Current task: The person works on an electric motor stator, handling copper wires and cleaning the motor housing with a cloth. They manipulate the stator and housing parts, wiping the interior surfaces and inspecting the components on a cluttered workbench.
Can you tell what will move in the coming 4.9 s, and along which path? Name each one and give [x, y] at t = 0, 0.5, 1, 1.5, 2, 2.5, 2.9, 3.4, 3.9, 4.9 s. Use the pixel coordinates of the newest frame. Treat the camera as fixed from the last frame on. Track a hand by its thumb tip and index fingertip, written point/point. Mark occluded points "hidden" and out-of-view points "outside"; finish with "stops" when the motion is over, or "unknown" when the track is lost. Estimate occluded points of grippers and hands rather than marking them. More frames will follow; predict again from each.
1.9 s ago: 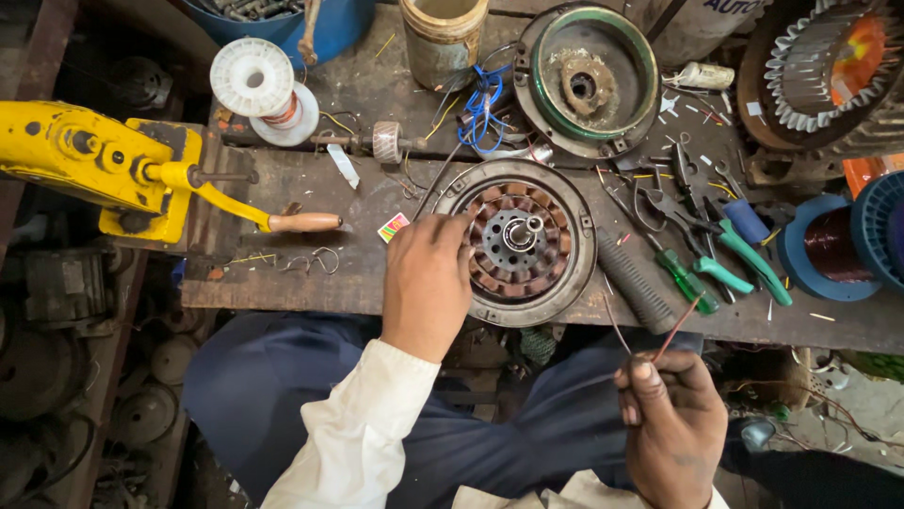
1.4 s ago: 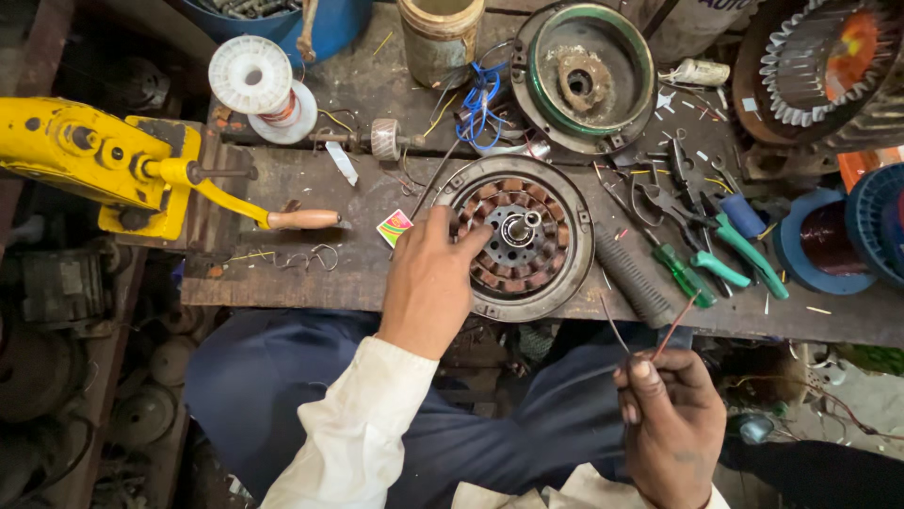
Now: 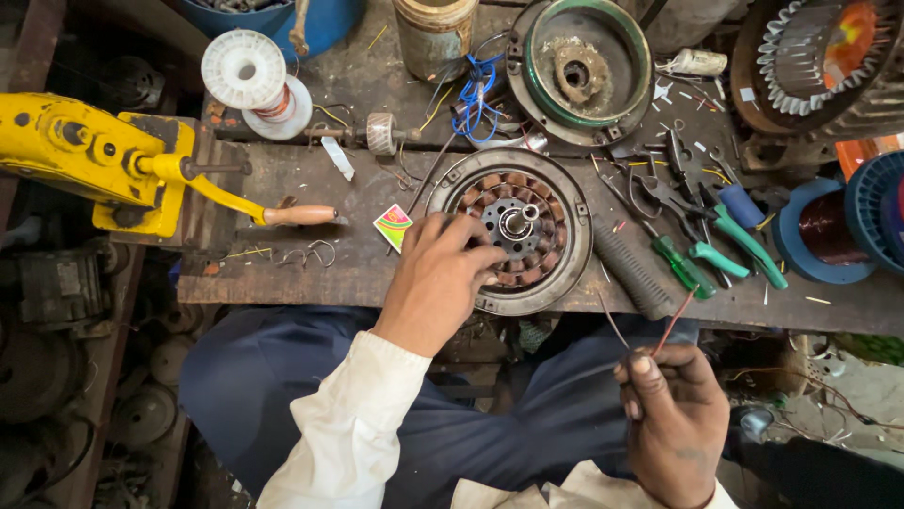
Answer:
copper-wound stator in round housing: [511, 229] [511, 230] [519, 226] [525, 233] [534, 240] [531, 237] [525, 230] stops
pair of red and grey wire leads: [644, 346] [660, 345] [755, 377] [763, 436] [768, 468] [770, 471] [762, 472] [760, 469] [761, 466] hidden
left hand: [485, 274]/[500, 256] [490, 279]/[502, 258] [492, 250]/[493, 214] [537, 220]/[559, 202] [556, 233]/[554, 199] [549, 228]/[549, 198] [527, 225]/[530, 193] [519, 223]/[530, 194] [527, 221]/[534, 193] [507, 208]/[508, 178]
right hand: [643, 361]/[643, 359] [660, 358]/[662, 354] [753, 393]/[748, 400] [758, 447]/[763, 455] [776, 448]/[781, 460] [768, 439]/[787, 462] [759, 443]/[762, 468] [754, 438]/[765, 463] [756, 449]/[766, 475] [690, 176]/[726, 150]

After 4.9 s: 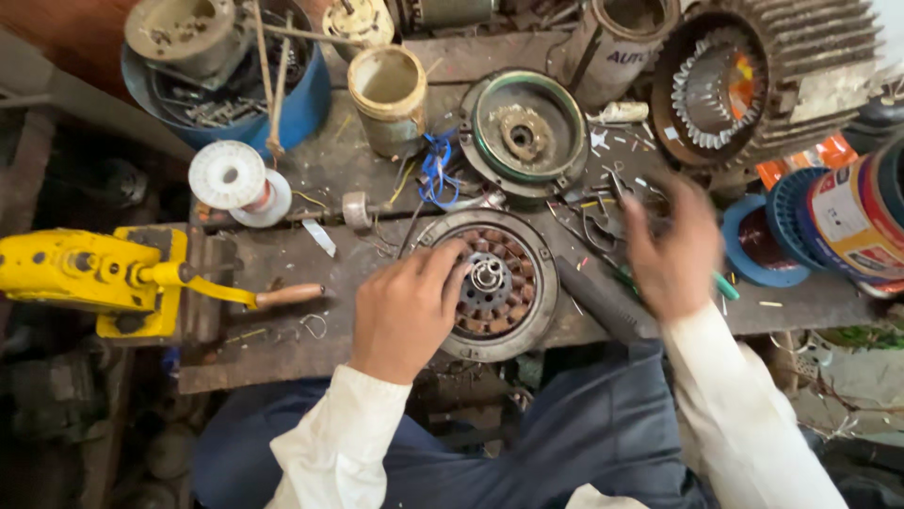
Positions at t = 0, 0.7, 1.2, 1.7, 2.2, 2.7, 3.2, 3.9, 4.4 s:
copper-wound stator in round housing: [486, 281] [461, 268] [477, 287] stops
motor housing cover with green ring: [524, 133] [530, 132] [693, 359] [583, 410] [559, 402] [554, 389] [557, 393] [545, 388] [544, 386]
brown cloth scrap with a hole: [521, 131] [529, 128] [689, 347] [584, 401] [554, 399] [553, 423] [618, 454] [703, 392] [614, 406]
left hand: [466, 267]/[463, 241] [420, 230]/[413, 218] [568, 410]/[559, 360] [542, 457]/[544, 416] [546, 473]/[520, 395] [540, 463]/[521, 395] [538, 475]/[516, 400] [532, 465]/[516, 394] [535, 459]/[520, 401]
right hand: [631, 213]/[657, 188] [576, 126]/[593, 108] [754, 349]/[775, 310] [629, 397]/[676, 357] [595, 406]/[606, 384] [567, 467]/[577, 466] [682, 472]/[716, 464] [770, 408]/[775, 405] [687, 430]/[697, 420]

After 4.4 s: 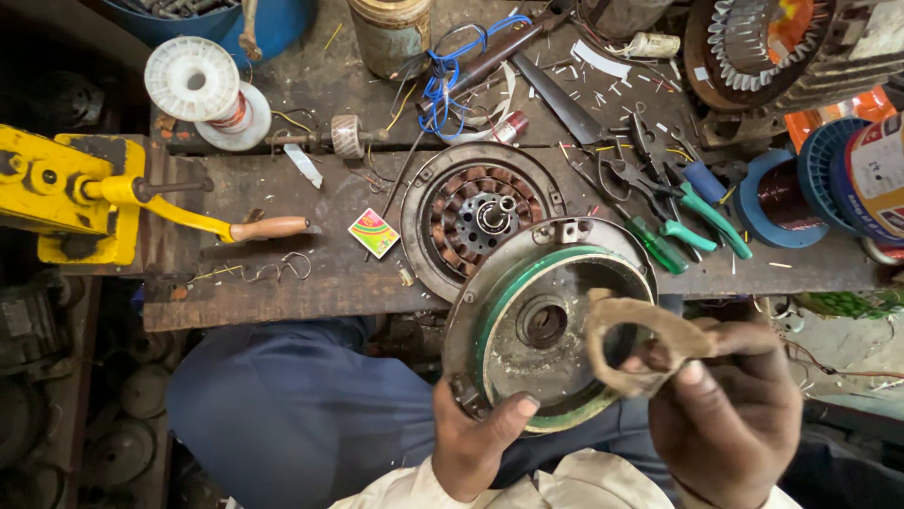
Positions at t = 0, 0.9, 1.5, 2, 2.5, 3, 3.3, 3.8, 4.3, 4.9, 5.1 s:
motor housing cover with green ring: [549, 324] [550, 320] [546, 320] [498, 290] [501, 304] [492, 300] [511, 313] [549, 315] [269, 140] [157, 96] [210, 105]
brown cloth scrap with a hole: [638, 344] [541, 330] [541, 332] [567, 422] hidden hidden hidden hidden hidden hidden hidden
left hand: [531, 400]/[515, 341] [528, 394]/[516, 337] [533, 399]/[513, 333] [487, 390]/[448, 319] [499, 384]/[447, 301] [487, 394]/[451, 307] [503, 393]/[451, 300] [524, 389]/[463, 300] [274, 246]/[159, 185] [157, 199]/[101, 182] [202, 199]/[135, 171]
right hand: [697, 371]/[708, 362] [596, 342]/[597, 317] [556, 362]/[557, 335] [599, 428]/[589, 401] [529, 286]/[543, 261] [536, 408]/[494, 367] [566, 319]/[551, 283] [542, 338]/[546, 309] [520, 390]/[492, 366] [514, 260]/[507, 243] [505, 255]/[505, 225]

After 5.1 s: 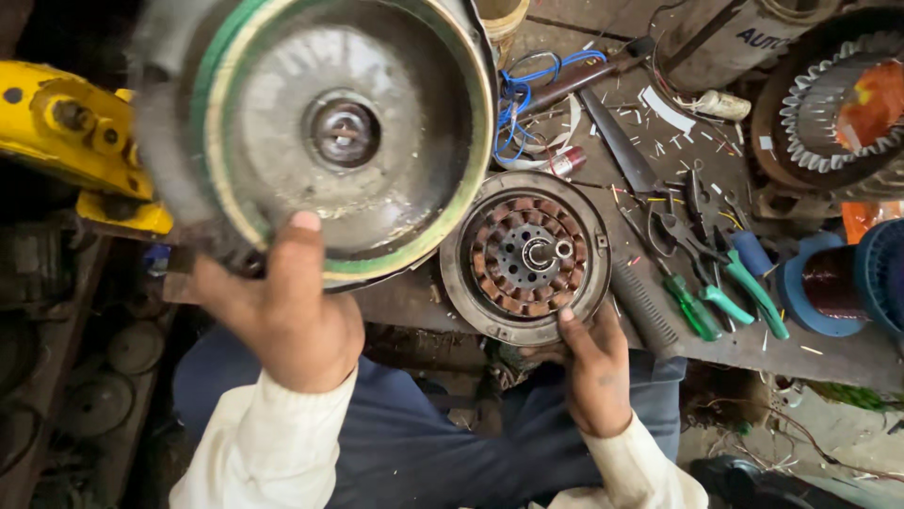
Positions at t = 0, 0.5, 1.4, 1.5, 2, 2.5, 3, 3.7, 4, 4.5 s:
motor housing cover with green ring: [328, 130] [329, 156] [324, 162] [316, 160] [321, 155] [326, 164] [327, 169] [318, 156] stops
left hand: [303, 228]/[238, 187] [288, 217]/[259, 168] [303, 227]/[259, 175] [299, 226]/[263, 177] [311, 225]/[268, 178] [311, 225]/[275, 183] [315, 228]/[277, 178] [279, 222]/[272, 179] [276, 219]/[265, 172] [271, 209]/[262, 172]
right hand: [567, 311]/[568, 277] [573, 316]/[573, 285] [584, 317]/[590, 281] [581, 320]/[587, 284] [579, 319]/[586, 282] [584, 317]/[587, 283] [582, 319]/[584, 288] [588, 318]/[580, 296] [615, 339]/[609, 305] [604, 501]/[560, 490]

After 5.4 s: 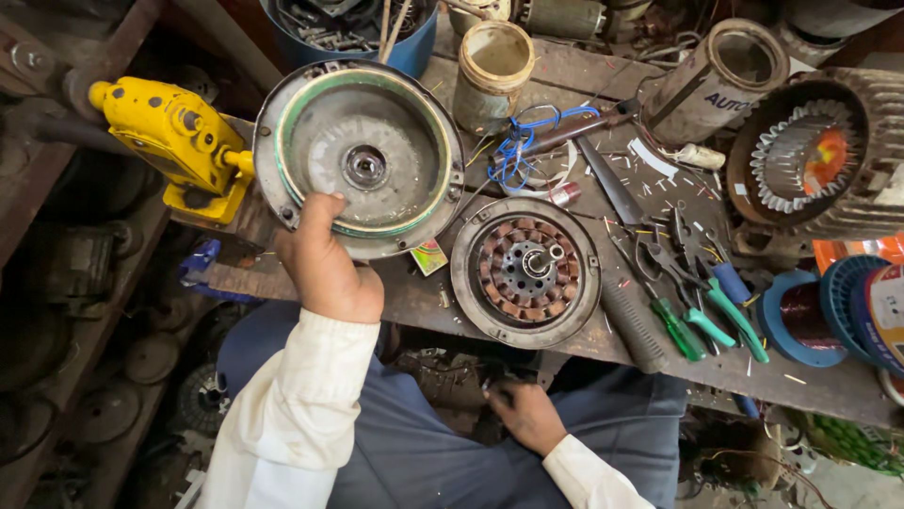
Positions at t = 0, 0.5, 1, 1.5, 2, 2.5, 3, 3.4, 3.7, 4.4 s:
motor housing cover with green ring: [360, 161] [368, 162] [370, 162] [370, 162] [366, 165] [371, 155] [476, 166] [484, 179] [490, 187] [496, 191]
left hand: [330, 197]/[318, 174] [338, 197]/[326, 168] [340, 198]/[332, 169] [341, 198]/[330, 169] [342, 203]/[326, 175] [347, 206]/[326, 174] [442, 229]/[428, 185] [450, 237]/[417, 168] [456, 243]/[428, 175] [460, 249]/[438, 181]
right hand: [488, 396]/[495, 393] [486, 393]/[489, 390] [485, 392]/[491, 390] [491, 391]/[493, 383] [494, 389]/[499, 384] [500, 394]/[503, 380] [489, 236]/[500, 150] [490, 231]/[507, 202] [497, 232]/[527, 162] [486, 284]/[464, 224]

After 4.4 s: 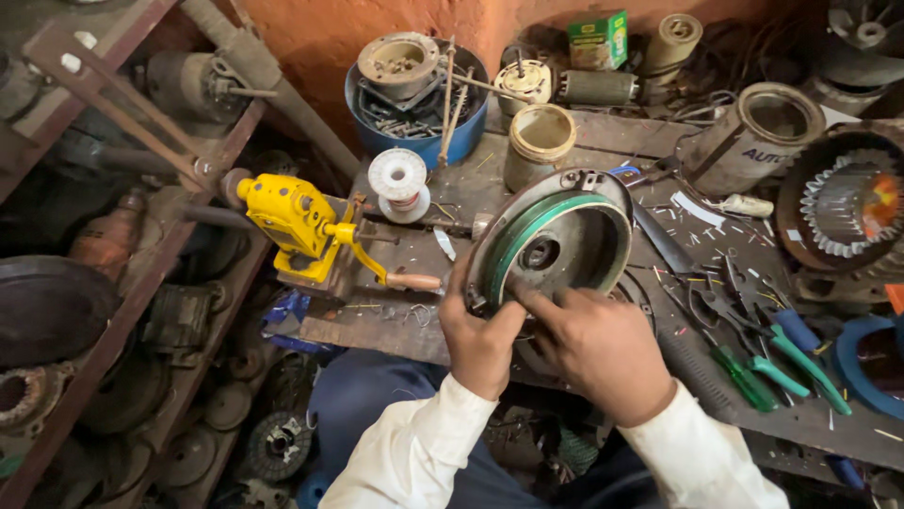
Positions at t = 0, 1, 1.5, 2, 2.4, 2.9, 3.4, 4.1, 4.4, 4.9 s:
copper-wound stator in round housing: [537, 351] [537, 351] [537, 351] [537, 351] [537, 351] [537, 351] [537, 351] [537, 351] [554, 295] [530, 300]
motor housing cover with green ring: [545, 250] [553, 253] [542, 249] [494, 230] [350, 232] [389, 235] [380, 242] [379, 242] [388, 242] [389, 243]
left hand: [515, 301]/[495, 243] [511, 304]/[490, 245] [505, 301]/[485, 240] [456, 311]/[464, 285] [316, 293]/[309, 265] [349, 284]/[334, 254] [344, 286]/[330, 258] [348, 288]/[339, 263] [359, 289]/[336, 258] [361, 290]/[332, 257]
right hand: [539, 332]/[518, 279] [549, 327]/[536, 274] [566, 318]/[631, 238] [738, 315]/[750, 293] [686, 390]/[704, 359] [675, 378]/[696, 356] [573, 382]/[582, 349] [603, 374]/[620, 342] [585, 322]/[599, 277] [585, 323]/[603, 277]

